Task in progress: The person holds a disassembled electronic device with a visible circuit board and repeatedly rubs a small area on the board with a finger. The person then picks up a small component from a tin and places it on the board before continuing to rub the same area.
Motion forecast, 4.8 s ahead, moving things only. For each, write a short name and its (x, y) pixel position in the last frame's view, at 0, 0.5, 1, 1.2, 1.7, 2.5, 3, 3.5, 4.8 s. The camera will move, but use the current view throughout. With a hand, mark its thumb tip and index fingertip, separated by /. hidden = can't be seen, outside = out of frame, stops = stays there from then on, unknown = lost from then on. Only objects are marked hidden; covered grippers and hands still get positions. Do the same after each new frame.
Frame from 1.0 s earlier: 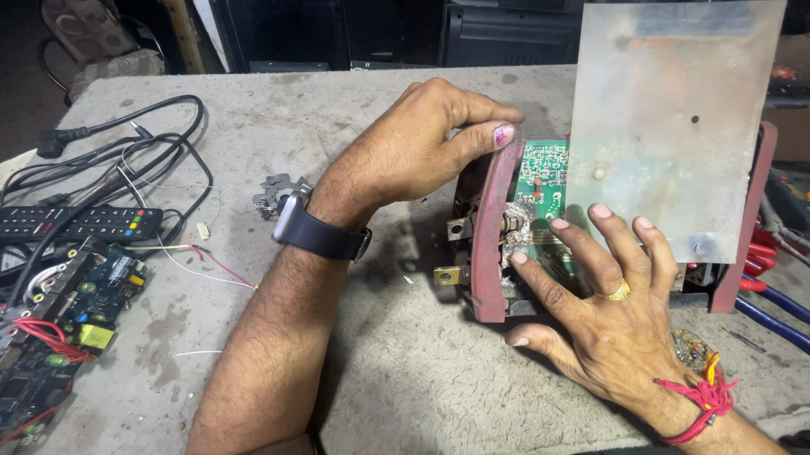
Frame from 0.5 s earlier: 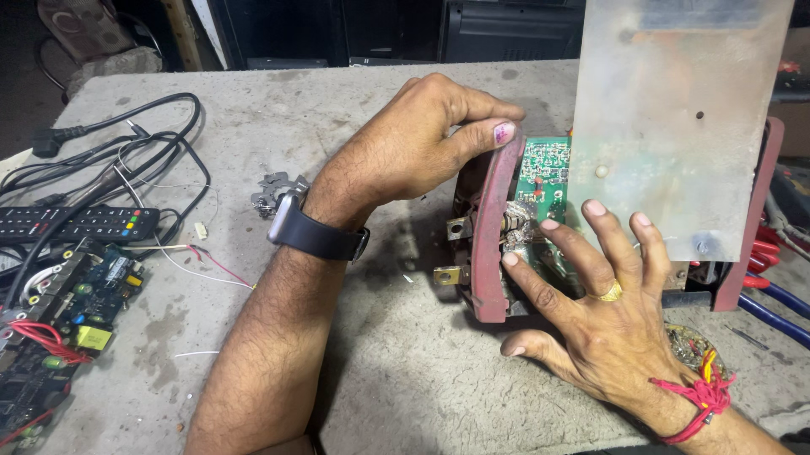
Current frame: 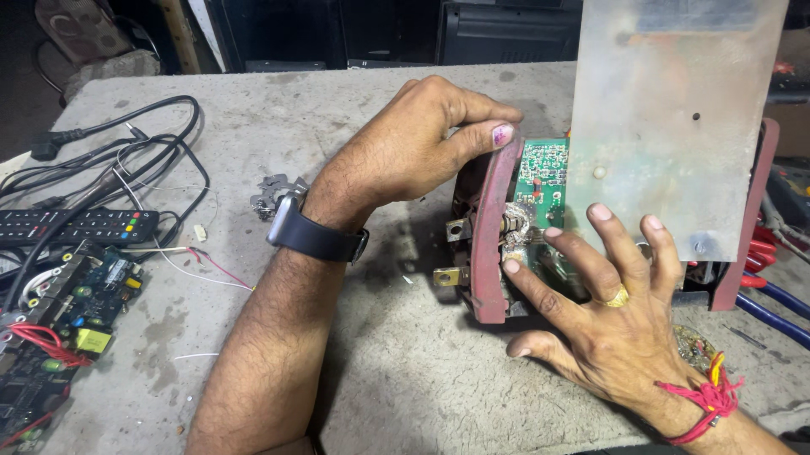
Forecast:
right hand: (505, 351)/(512, 271) (501, 344)/(513, 266) (520, 360)/(529, 278) (532, 348)/(530, 269) (515, 358)/(516, 277) (505, 350)/(511, 266) (523, 370)/(526, 285) (548, 380)/(531, 290) (517, 355)/(532, 271)

